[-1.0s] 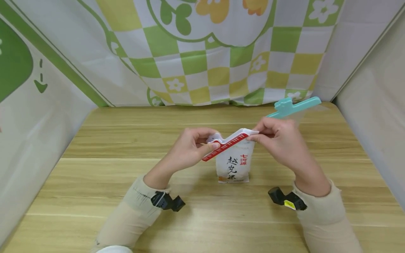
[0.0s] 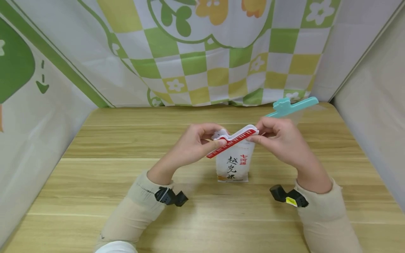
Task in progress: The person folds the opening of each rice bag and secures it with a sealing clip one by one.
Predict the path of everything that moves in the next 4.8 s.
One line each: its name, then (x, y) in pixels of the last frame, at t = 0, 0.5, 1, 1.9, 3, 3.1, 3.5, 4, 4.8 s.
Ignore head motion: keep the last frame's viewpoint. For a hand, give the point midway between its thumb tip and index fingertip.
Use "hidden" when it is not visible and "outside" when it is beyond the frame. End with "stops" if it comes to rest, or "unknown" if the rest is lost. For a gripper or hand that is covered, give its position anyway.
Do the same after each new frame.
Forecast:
white printed rice bag: (234, 158) (235, 158) (236, 155) (236, 155) (229, 149) (228, 149) (224, 143) (219, 136) (215, 124)
red piano-pattern sealing clip: (230, 142) (233, 142) (232, 134) (232, 134) (224, 130) (223, 129) (219, 123) (214, 115) (209, 104)
left hand: (220, 140) (218, 144) (212, 150) (216, 162) (210, 157) (210, 156) (206, 151) (202, 143) (198, 131)
right hand: (244, 139) (245, 143) (245, 157) (238, 165) (228, 160) (227, 159) (224, 153) (219, 144) (215, 132)

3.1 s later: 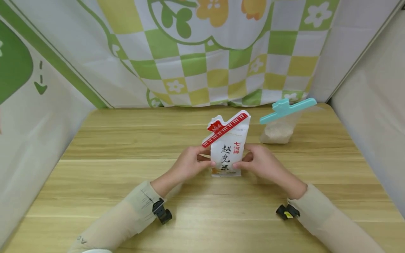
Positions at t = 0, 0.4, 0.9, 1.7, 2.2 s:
white printed rice bag: (228, 149) (224, 144) (219, 137) (214, 125) (212, 119)
red piano-pattern sealing clip: (223, 129) (219, 124) (213, 116) (209, 105) (207, 99)
left hand: (210, 156) (207, 152) (202, 144) (198, 131) (196, 125)
right hand: (228, 159) (224, 153) (219, 144) (214, 132) (212, 126)

